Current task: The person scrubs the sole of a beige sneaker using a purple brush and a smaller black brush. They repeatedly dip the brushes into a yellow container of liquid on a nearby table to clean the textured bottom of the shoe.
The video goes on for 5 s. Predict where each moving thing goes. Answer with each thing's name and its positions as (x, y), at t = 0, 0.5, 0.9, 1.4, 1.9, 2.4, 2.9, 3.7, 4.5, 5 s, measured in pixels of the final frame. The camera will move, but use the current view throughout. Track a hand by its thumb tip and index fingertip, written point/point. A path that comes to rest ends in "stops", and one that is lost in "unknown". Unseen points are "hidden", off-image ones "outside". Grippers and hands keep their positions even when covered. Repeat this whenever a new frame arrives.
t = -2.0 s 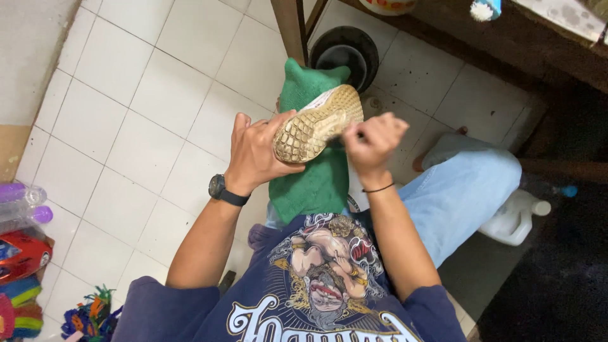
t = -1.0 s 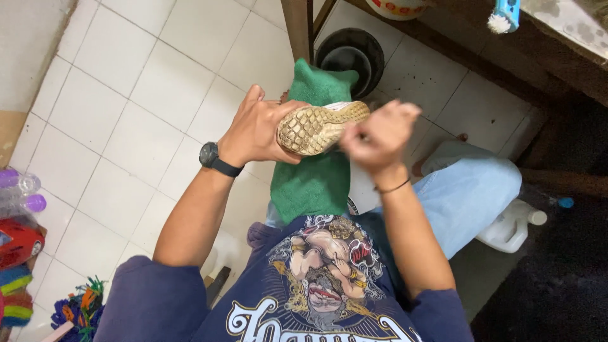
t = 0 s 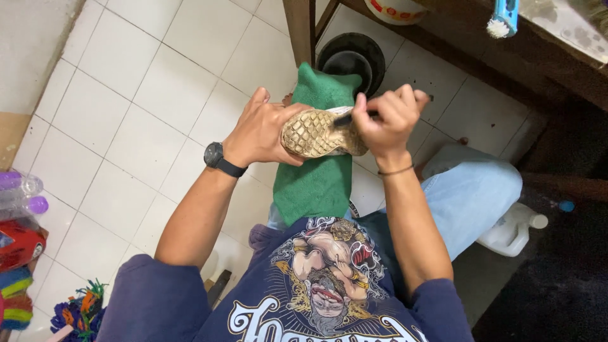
sneaker with beige sole: (321, 131) (319, 131) (320, 133) (316, 136) (318, 143) (324, 140) (317, 139) (302, 119) (320, 127) (317, 131)
small black brush: (371, 113) (349, 122) (372, 117) (351, 128) (364, 118) (382, 101) (382, 111) (421, 110) outside (566, 113)
left hand: (307, 165)/(313, 114) (306, 167)/(315, 116) (308, 168)/(313, 115) (311, 181)/(291, 132) (312, 181)/(292, 136) (315, 183)/(295, 139) (303, 179)/(286, 128) (279, 158)/(267, 109) (300, 164)/(290, 114) (298, 172)/(282, 123)
right hand: (355, 103)/(364, 123) (344, 108)/(353, 129) (360, 104)/(364, 125) (352, 114)/(351, 133) (367, 98)/(361, 118) (372, 92)/(368, 113) (375, 98)/(372, 113) (430, 110)/(417, 119) outside (582, 114)/(572, 114)

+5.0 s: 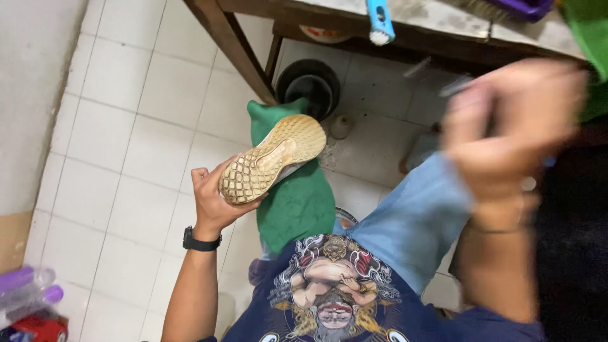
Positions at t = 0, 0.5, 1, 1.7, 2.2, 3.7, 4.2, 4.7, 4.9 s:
sneaker with beige sole: (274, 159) (273, 160) (282, 163) (279, 165) (278, 167) (282, 164) (278, 167) (255, 159) (255, 154)
small black brush: (467, 87) (325, 148) (323, 165) (324, 146) (318, 144) (339, 143) (343, 149) (326, 155) (347, 136)
left hand: (266, 200)/(240, 160) (275, 204)/(243, 167) (287, 204)/(253, 171) (285, 203)/(255, 173) (287, 205)/(255, 174) (288, 207)/(254, 172) (283, 206)/(250, 166) (239, 196)/(222, 156) (237, 192)/(223, 151)
right hand: (480, 85)/(473, 87) (319, 143)/(327, 148) (319, 148)/(330, 155) (310, 136)/(321, 142) (307, 134)/(315, 136) (328, 135)/(336, 134) (334, 135)/(342, 137) (326, 135)/(331, 137) (334, 128)/(342, 125)

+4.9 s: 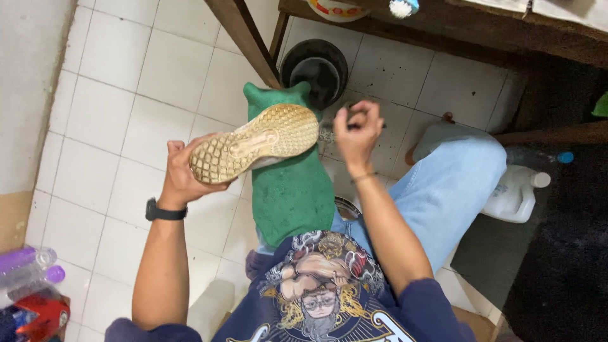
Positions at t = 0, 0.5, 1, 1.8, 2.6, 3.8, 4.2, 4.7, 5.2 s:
sneaker with beige sole: (255, 143) (266, 148) (271, 146) (272, 152) (280, 162) (338, 141) (323, 142) (304, 149) (291, 149)
small black brush: (352, 126) (359, 122) (350, 123) (350, 123) (339, 119) outside outside outside outside
left hand: (235, 183)/(220, 139) (247, 186)/(232, 141) (255, 189)/(237, 143) (263, 197)/(240, 147) (272, 201)/(251, 163) (321, 192)/(298, 134) (308, 193)/(283, 137) (294, 199)/(267, 147) (285, 206)/(257, 150)
right hand: (340, 117)/(348, 115) (348, 110)/(352, 109) (339, 115)/(341, 114) (339, 113)/(346, 110) (332, 110)/(339, 111) outside outside outside unknown

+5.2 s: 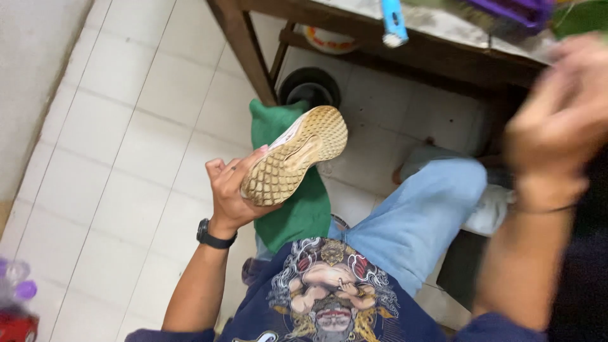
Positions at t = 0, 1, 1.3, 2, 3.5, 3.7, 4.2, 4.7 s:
sneaker with beige sole: (295, 154) (296, 162) stops
small black brush: (481, 35) (339, 126) (339, 128) (338, 128) (331, 154) (318, 170) (317, 177) (321, 174)
left hand: (287, 205)/(264, 153) (298, 198)/(276, 161) (299, 199)/(276, 162) (301, 198)/(279, 162) (309, 202)/(287, 161) stops

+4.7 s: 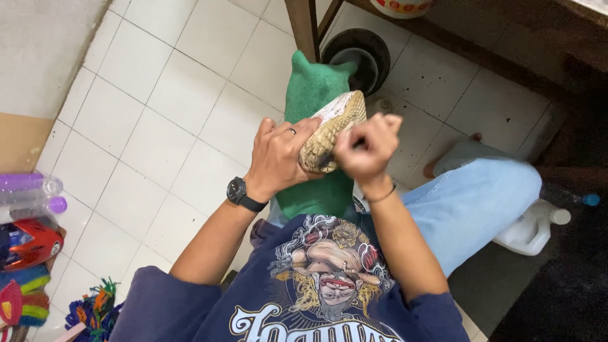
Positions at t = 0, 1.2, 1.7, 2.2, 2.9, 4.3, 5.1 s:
sneaker with beige sole: (333, 128) (333, 128) (331, 128) (327, 125) (328, 124) (317, 126) (308, 120)
small black brush: (355, 145) (353, 144) (365, 147) (373, 140) (346, 146) (366, 134) (369, 128)
left hand: (336, 174)/(322, 121) (332, 171)/(323, 122) (331, 170)/(320, 118) (324, 167)/(311, 117) (326, 172)/(313, 119) (312, 166)/(299, 113) (295, 164)/(288, 112)
right hand: (350, 120)/(359, 136) (347, 130)/(357, 143) (356, 135)/(365, 151) (358, 128)/(367, 144) (339, 132)/(349, 148) (355, 122)/(360, 137) (362, 120)/(367, 133)

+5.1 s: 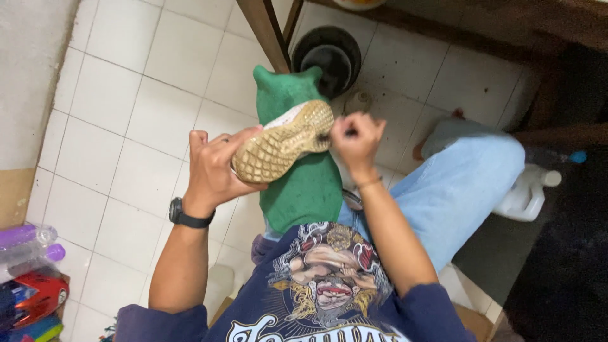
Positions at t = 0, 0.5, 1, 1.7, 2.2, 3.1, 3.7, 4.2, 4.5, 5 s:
sneaker with beige sole: (284, 141) (284, 142) (295, 150) (295, 145) (275, 141) (287, 139) (291, 140) (292, 137) (292, 134) (294, 139)
small black brush: (348, 133) (342, 136) (346, 131) (352, 127) (345, 135) (362, 137) (347, 144) (343, 145) (345, 136) (342, 140)
left hand: (279, 186)/(262, 136) (277, 185)/(259, 134) (290, 187)/(271, 144) (284, 185)/(268, 140) (255, 177)/(243, 133) (277, 184)/(257, 133) (283, 183)/(265, 127) (281, 174)/(271, 119) (278, 174)/(272, 119) (286, 177)/(278, 122)
right hand: (339, 126)/(347, 138) (337, 121)/(345, 134) (340, 113)/(346, 126) (345, 112)/(350, 123) (338, 119)/(344, 130) (353, 126)/(356, 138) (343, 123)/(350, 138) (339, 122)/(346, 135) stops

